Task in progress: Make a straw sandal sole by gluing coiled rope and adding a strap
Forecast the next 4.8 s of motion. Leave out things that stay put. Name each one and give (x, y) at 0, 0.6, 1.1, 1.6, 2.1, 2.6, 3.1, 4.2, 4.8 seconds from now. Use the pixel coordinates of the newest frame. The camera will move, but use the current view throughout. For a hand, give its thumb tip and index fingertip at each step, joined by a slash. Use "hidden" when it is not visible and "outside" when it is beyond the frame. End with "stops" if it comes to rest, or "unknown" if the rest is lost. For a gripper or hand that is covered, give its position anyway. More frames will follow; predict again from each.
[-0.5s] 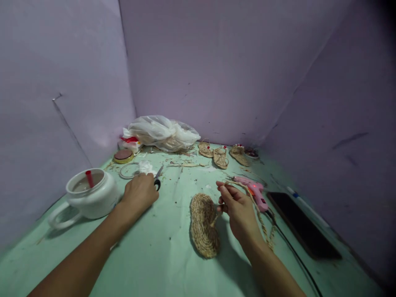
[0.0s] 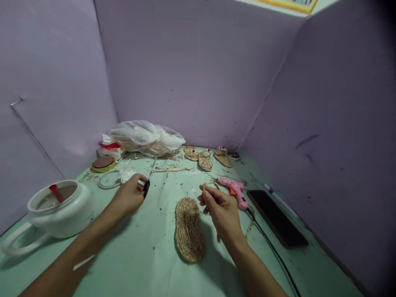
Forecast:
black-handled scissors: (147, 185) (180, 210) (181, 209) (179, 204) (178, 205) (148, 188) (145, 191) stops
braided straw rope: (205, 192) (206, 196) (207, 196) (207, 200) (207, 200) (196, 199) (180, 197) (180, 191) (183, 203)
left hand: (146, 194)/(148, 183) (179, 213)/(188, 211) (168, 218)/(182, 201) (163, 210)/(180, 197) (161, 212)/(181, 200) (143, 191)/(145, 190) (185, 209)/(181, 219) (165, 191)/(165, 189) (178, 210)/(180, 214)
right hand: (202, 190)/(199, 188) (203, 190)/(199, 187) (201, 193)/(199, 193) (200, 198)/(199, 199) (199, 199)/(198, 200) (193, 200)/(195, 193) (182, 210)/(182, 208) (198, 199)/(192, 196) (188, 209)/(183, 207)

